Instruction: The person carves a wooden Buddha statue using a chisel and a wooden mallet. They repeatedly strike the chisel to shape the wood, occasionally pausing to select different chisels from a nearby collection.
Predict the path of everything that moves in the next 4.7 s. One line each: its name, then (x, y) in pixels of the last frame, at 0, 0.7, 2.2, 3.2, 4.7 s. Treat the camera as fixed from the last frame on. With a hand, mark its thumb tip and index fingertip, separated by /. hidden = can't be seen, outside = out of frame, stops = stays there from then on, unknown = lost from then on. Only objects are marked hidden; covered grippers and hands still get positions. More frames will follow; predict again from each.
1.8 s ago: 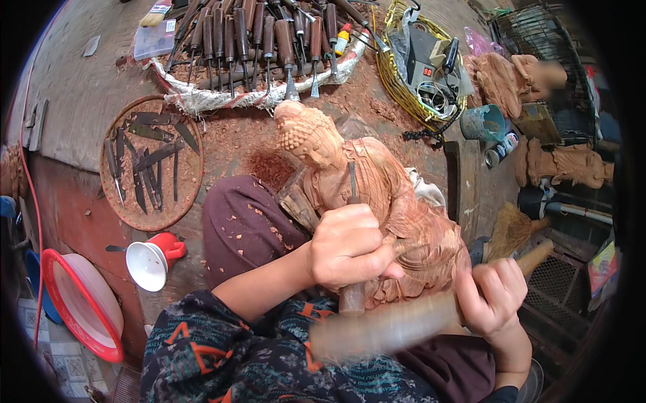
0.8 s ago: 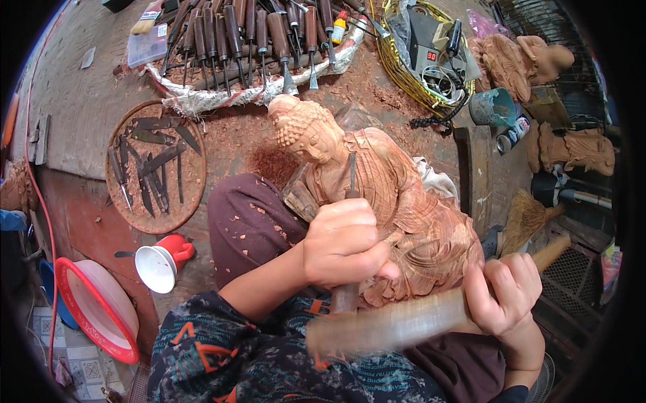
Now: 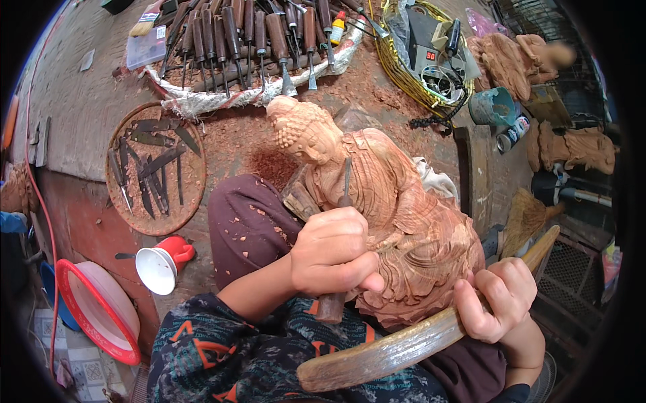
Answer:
wooden mallet bar with holes: (434, 334) (429, 340) (428, 321) (426, 314) (413, 316)
wooden-handled carving chisel: (338, 242) (338, 236) (344, 226) (324, 225) (373, 230)
seated wooden Buddha statue: (387, 201) (387, 201) (387, 201) (387, 201) (406, 201)
left hand: (388, 292)/(375, 260) (388, 277)/(370, 252) (393, 267)/(384, 245) (375, 272)/(363, 243) (387, 275)/(382, 210)
right hand: (472, 272)/(453, 286) (465, 285)/(450, 286) (443, 289)/(437, 289) (438, 295)/(432, 281) (429, 296)/(427, 285)

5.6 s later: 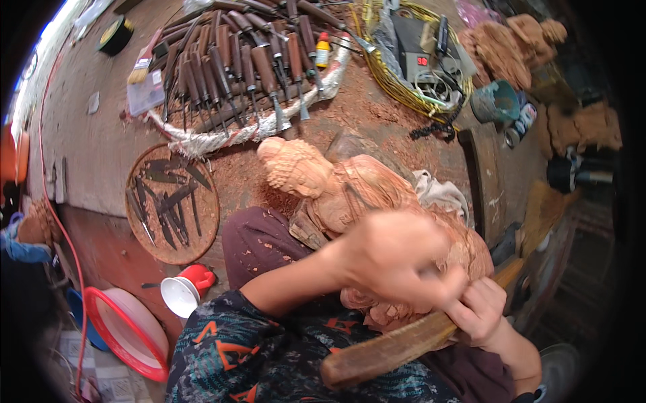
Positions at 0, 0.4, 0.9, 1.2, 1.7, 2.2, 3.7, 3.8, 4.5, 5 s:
wooden mallet bar with holes: (424, 334) (491, 345) (545, 258) (551, 260) (537, 273) (510, 245) (440, 310) (441, 308) (518, 213) (526, 301)
wooden-handled carving chisel: (394, 247) (410, 226) (423, 193) (421, 206) (404, 219) (397, 238) (269, 161) (271, 161) (411, 274) (391, 246)
seated wooden Buddha statue: (371, 210) (348, 216) (348, 216) (348, 216) (348, 216) (348, 216) (390, 245) (393, 245) (367, 223) (367, 223)
left hand: (442, 277)/(439, 264) (452, 267)/(476, 264) (478, 224)/(492, 194) (472, 248)/(500, 223) (459, 265)/(478, 232) (446, 287)/(426, 281) (311, 149)/(305, 133) (312, 149)/(305, 133) (440, 288)/(450, 275) (445, 278)/(431, 264)
right hand: (443, 313)/(440, 300) (468, 296)/(494, 284) (500, 278)/(528, 243) (498, 278)/(524, 249) (487, 297)/(514, 250) (479, 277)/(501, 251) (467, 301)/(468, 281) (469, 299)/(466, 281) (494, 245)/(506, 222) (485, 248)/(501, 239)

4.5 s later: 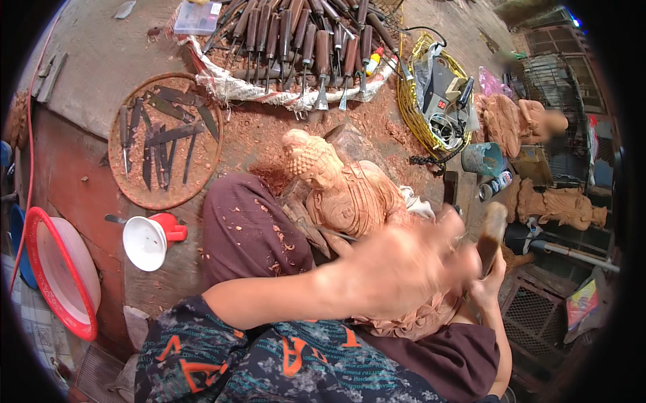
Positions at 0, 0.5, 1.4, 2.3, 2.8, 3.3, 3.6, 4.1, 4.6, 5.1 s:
wooden mallet bar with holes: (490, 240) (501, 295) (450, 307) (454, 324) (464, 331) (451, 328) (439, 304) (447, 327) (444, 318) (456, 319)
wooden-handled carving chisel: (419, 257) (395, 236) (392, 234) (375, 233) (374, 240) (371, 238) (371, 236) (371, 237) (372, 233) (386, 250)
left hand: (439, 273)/(455, 258) (440, 269)/(431, 254) (434, 263)/(422, 258) (415, 264)/(413, 261) (420, 278)/(391, 272) (414, 274)/(389, 266) (414, 270)/(391, 263) (413, 267)/(392, 264) (415, 264)/(399, 259) (442, 283)/(424, 274)
right hand: (464, 262)/(478, 245) (468, 255)/(485, 246) (461, 264)/(466, 268) (469, 265)/(479, 268) (466, 273)/(477, 279) (458, 270)/(471, 270) (458, 269)/(469, 265) (461, 271)/(468, 270) (465, 266)/(468, 271) (469, 262)/(478, 264)

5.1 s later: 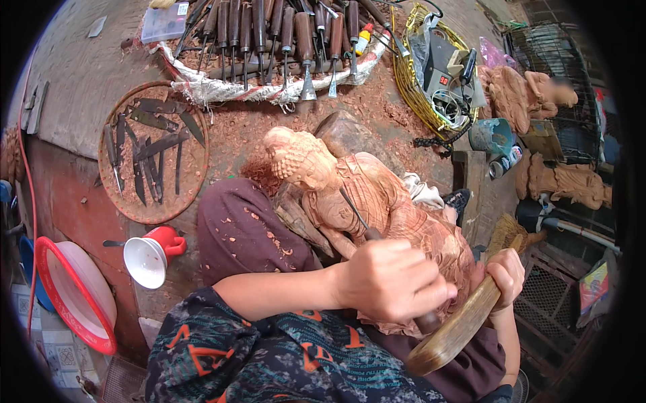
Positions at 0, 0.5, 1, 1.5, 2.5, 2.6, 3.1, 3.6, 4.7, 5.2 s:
wooden mallet bar with holes: (464, 322) (474, 255) (474, 248) (544, 144) (522, 93) (470, 86) (533, 93) (537, 91) (459, 116) (521, 199)
wooden-handled carving chisel: (388, 257) (297, 113) (312, 113) (340, 112) (368, 125) (370, 119) (304, 120) (314, 124) (373, 150) (417, 269)
left hand: (449, 292)/(429, 284) (264, 67)/(286, 50) (291, 63)/(310, 58) (355, 68)/(348, 68) (405, 111)/(399, 98) (405, 114)/(399, 105) (281, 71)/(337, 74) (287, 75)/(345, 91) (419, 157)/(413, 144) (441, 307)/(439, 300)
right hand: (480, 260)/(490, 264) (461, 266)/(477, 243) (461, 263)/(477, 239) (515, 192)/(521, 169) (513, 146)/(519, 87) (509, 147)/(509, 88) (497, 164)/(511, 125) (490, 165)/(507, 144) (513, 168)/(516, 110) (516, 221)/(533, 189)

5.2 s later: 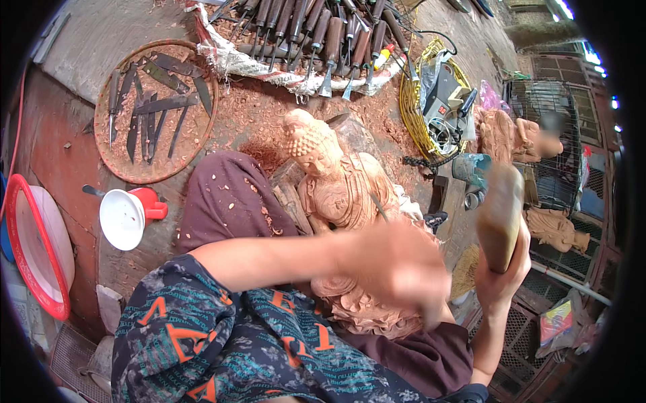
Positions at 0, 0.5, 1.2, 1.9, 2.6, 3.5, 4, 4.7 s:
wooden mallet bar with holes: (500, 217) (473, 294) (477, 243) (506, 67) (422, 148) (416, 142) (400, 192) (431, 193)
wooden-handled carving chisel: (406, 262) (400, 248) (332, 111) (343, 104) (332, 191) hidden hidden (270, 187)
left hand: (425, 300)/(425, 291) (428, 284)/(438, 270) (301, 56)/(347, 90) (352, 48)/(358, 84) (363, 163)/(369, 153) (311, 149)/(315, 127) (349, 163)/(362, 149) (282, 137)/(308, 102)
right hand: (493, 236)/(511, 209) (452, 262)/(472, 255) (441, 262)/(462, 239) (515, 111)/(490, 35) (501, 199)/(484, 128) (472, 235)/(507, 169) (465, 218)/(474, 161) (454, 240)/(486, 187)

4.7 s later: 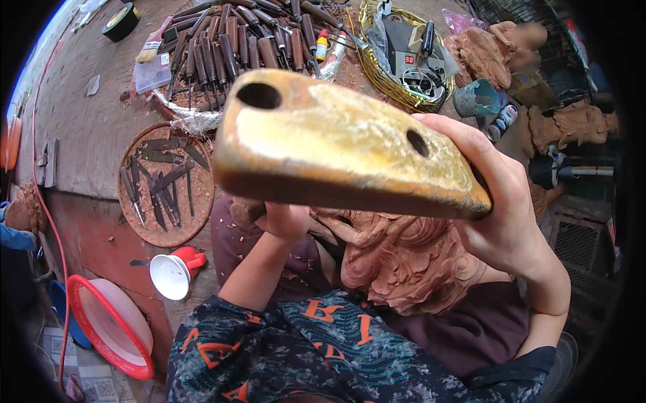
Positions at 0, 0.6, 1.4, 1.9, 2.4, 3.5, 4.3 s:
wooden mallet bar with holes: (373, 156) (377, 205) (470, 170) (376, 127) (366, 174) (476, 275) (482, 291)
wooden-handled carving chisel: (254, 212) (256, 197) (259, 169) hidden hidden (386, 213) (381, 208)
left hand: (242, 170)/(254, 130) (270, 180)/(284, 163) (247, 147)/(284, 146) (280, 140)/(297, 132) (306, 160)/(314, 139) (420, 242)/(422, 234) (418, 241)/(416, 230)
right hand: (435, 190)/(427, 118) (430, 189)/(387, 136) (468, 206)/(474, 157) (451, 177)/(442, 98) (447, 155)/(398, 108) (469, 212)/(484, 204) (481, 218)/(487, 229)

